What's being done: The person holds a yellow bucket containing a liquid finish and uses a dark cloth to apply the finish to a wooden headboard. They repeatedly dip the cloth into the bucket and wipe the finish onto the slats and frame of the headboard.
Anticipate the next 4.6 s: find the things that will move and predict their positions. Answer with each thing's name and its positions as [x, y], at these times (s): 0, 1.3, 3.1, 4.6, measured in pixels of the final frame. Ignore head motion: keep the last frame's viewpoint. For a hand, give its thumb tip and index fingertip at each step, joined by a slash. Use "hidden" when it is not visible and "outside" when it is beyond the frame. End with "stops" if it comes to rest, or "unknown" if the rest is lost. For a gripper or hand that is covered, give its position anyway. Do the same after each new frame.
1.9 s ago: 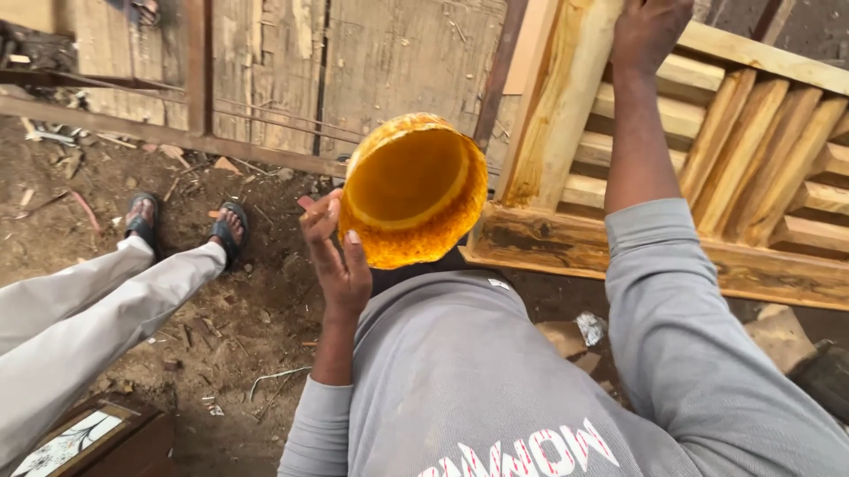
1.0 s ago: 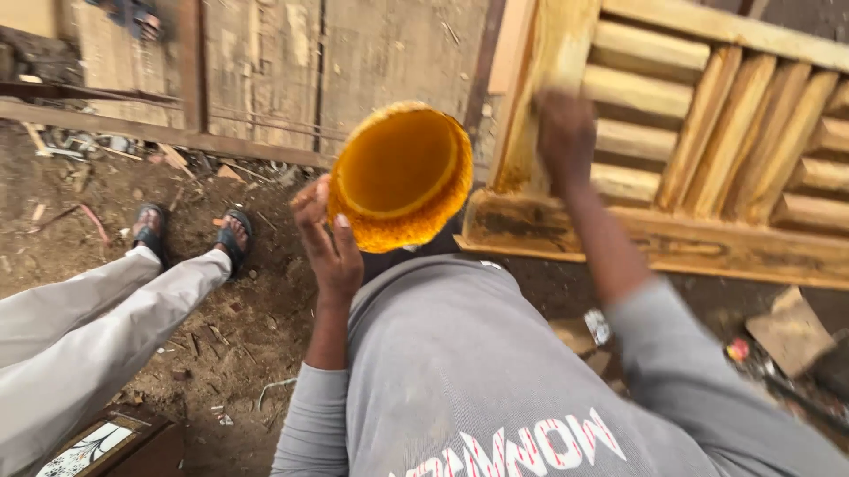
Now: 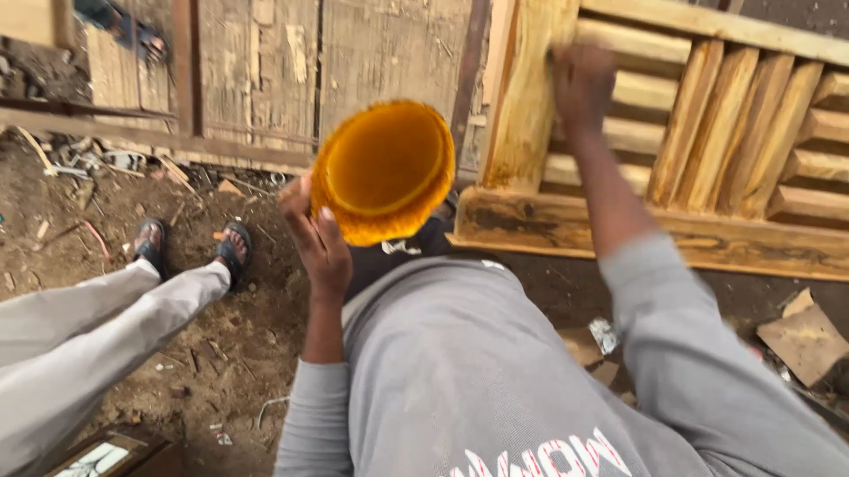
yellow bucket: [382, 172] [386, 187] [376, 171] [324, 156]
dark cloth: [552, 56] [508, 197] hidden hidden
left hand: [324, 211]/[310, 185] [326, 224]/[314, 199] [317, 215]/[305, 191] [289, 197]/[272, 170]
right hand: [550, 48]/[554, 69] [514, 205]/[502, 200] [499, 89]/[488, 96] [450, 80]/[457, 80]

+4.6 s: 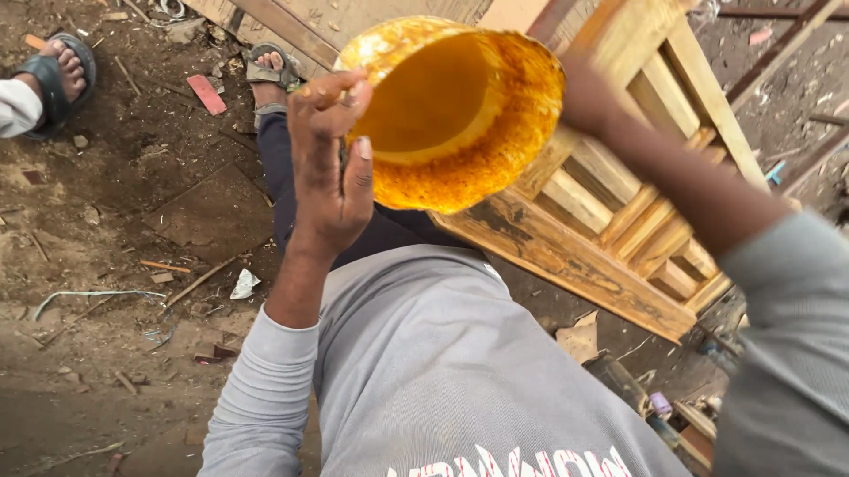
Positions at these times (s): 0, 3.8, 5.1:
yellow bucket: [448, 114] [461, 143] [461, 161]
left hand: [365, 139]/[368, 95] [393, 167]/[391, 126] [383, 163]/[372, 121]
right hand: [532, 62]/[534, 64] [720, 1]/outside [562, 212]/[559, 198]

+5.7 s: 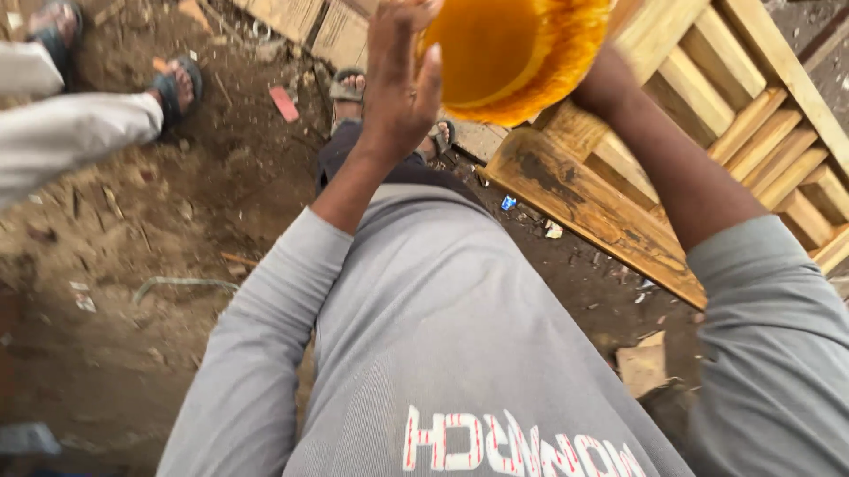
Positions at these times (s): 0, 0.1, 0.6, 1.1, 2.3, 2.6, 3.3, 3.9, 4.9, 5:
yellow bucket: [511, 50] [507, 56] [503, 70] [494, 71] [495, 77] [497, 78] [487, 43] [510, 47] [507, 60] [505, 57]
dark cloth: hidden hidden hidden hidden hidden hidden hidden [604, 104] [596, 92] [587, 96]
left hand: [432, 54]/[427, 9] [431, 57]/[423, 7] [435, 59]/[422, 9] [430, 62]/[413, 13] [424, 70]/[407, 25] [427, 69]/[414, 26] [415, 54]/[405, 8] [427, 69]/[430, 26] [430, 74]/[426, 33] [428, 72]/[425, 37]
right hand: [544, 82]/[541, 69] [540, 80]/[541, 61] [530, 99]/[525, 78] [480, 117]/[490, 85] [522, 129]/[520, 128] [509, 126]/[497, 107] [528, 126]/[523, 109] [582, 133]/[619, 79] [622, 94]/[610, 80] [610, 96]/[607, 84]

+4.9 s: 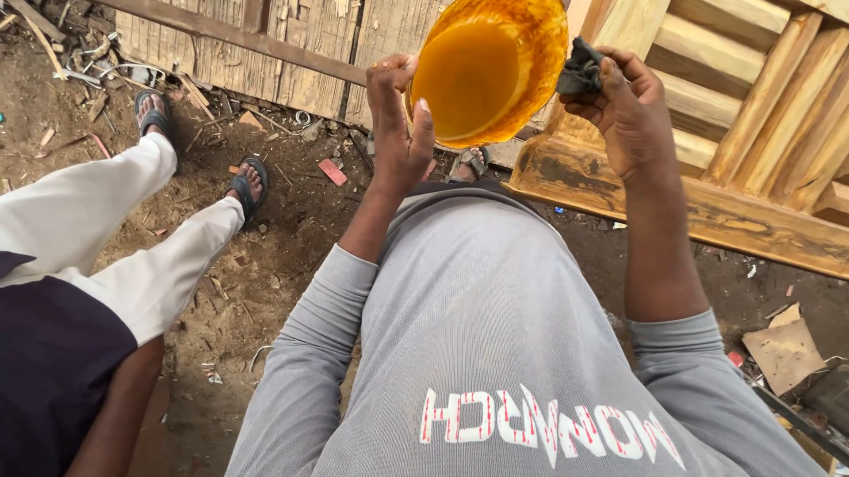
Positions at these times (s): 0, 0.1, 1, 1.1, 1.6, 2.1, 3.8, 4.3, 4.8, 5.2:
yellow bucket: [487, 72] [485, 69] [485, 68] [482, 67] [459, 65] [456, 63] hidden [521, 72] [497, 76] [469, 72]
dark cloth: [580, 72] [575, 78] [562, 84] [550, 78] [465, 54] [454, 68] [513, 163] [522, 151] hidden hidden
left hand: [425, 104]/[414, 72] [424, 103]/[414, 76] [424, 110]/[414, 82] [422, 107]/[412, 77] [414, 101]/[401, 65] [413, 104]/[398, 63] unknown
right hand: [603, 66]/[592, 57] [594, 70]/[592, 61] [566, 96]/[558, 77] [549, 91]/[542, 61] [467, 66]/[471, 60] [451, 77]/[446, 60] [518, 161]/[523, 156] [522, 145]/[526, 143] [526, 143]/[524, 138] [497, 177]/[492, 172]

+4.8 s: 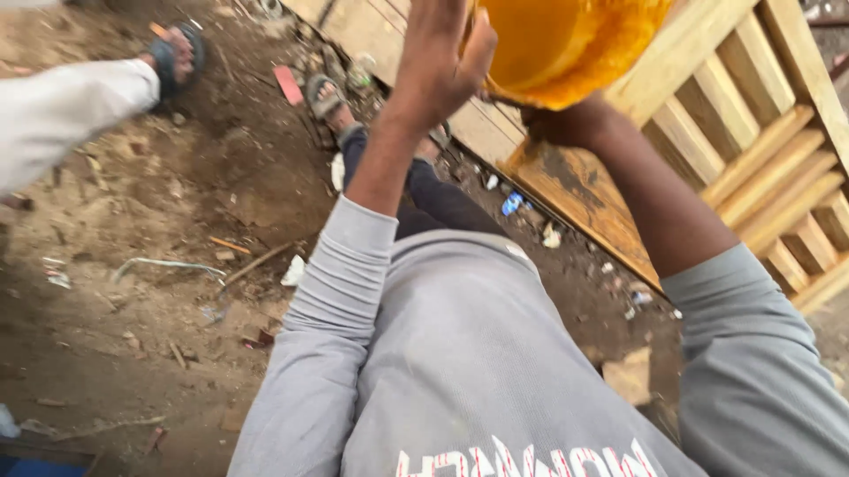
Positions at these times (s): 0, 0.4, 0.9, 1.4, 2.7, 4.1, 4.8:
yellow bucket: [568, 42] [533, 24] [507, 13] [509, 12] [489, 0] [588, 50] [652, 115]
dark cloth: hidden hidden hidden hidden [605, 197] [604, 203] [662, 215]
left hand: [483, 28]/outside [447, 32]/outside [429, 21]/outside [427, 16]/outside [441, 1]/outside [534, 64]/[531, 22] [615, 115]/[611, 80]
right hand: [530, 136]/[529, 129] [485, 160]/[481, 154] [465, 153]/[462, 150] [475, 159]/[469, 151] [588, 201]/[614, 180] [605, 201]/[614, 191] [663, 216]/[670, 197]

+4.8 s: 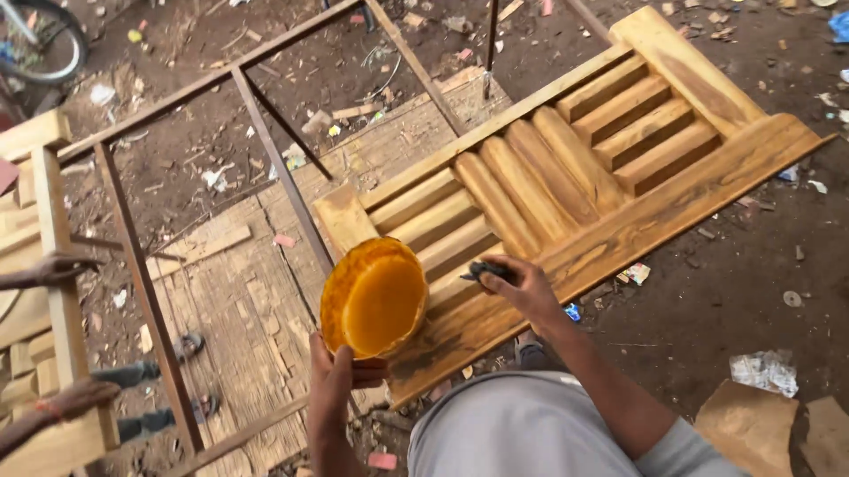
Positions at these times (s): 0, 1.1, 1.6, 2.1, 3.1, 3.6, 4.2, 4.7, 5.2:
dark cloth: [491, 273] [400, 327] [406, 315] [378, 268] [376, 291] [371, 287] [466, 221] hidden hidden
left hand: [345, 343]/[339, 328] [349, 331]/[342, 323] [351, 330]/[340, 320] [353, 328]/[337, 315] [358, 324]/[336, 311] [356, 328]/[337, 314] [351, 339]/[336, 320] [313, 309]/[307, 300] [311, 310]/[327, 313]
right hand: [483, 280]/[482, 259] [408, 355]/[399, 333] [411, 338]/[392, 322] [384, 285]/[365, 271] [381, 290]/[379, 291] [385, 293]/[381, 290] [464, 234]/[467, 211] [439, 289]/[430, 289] [430, 309]/[426, 307]

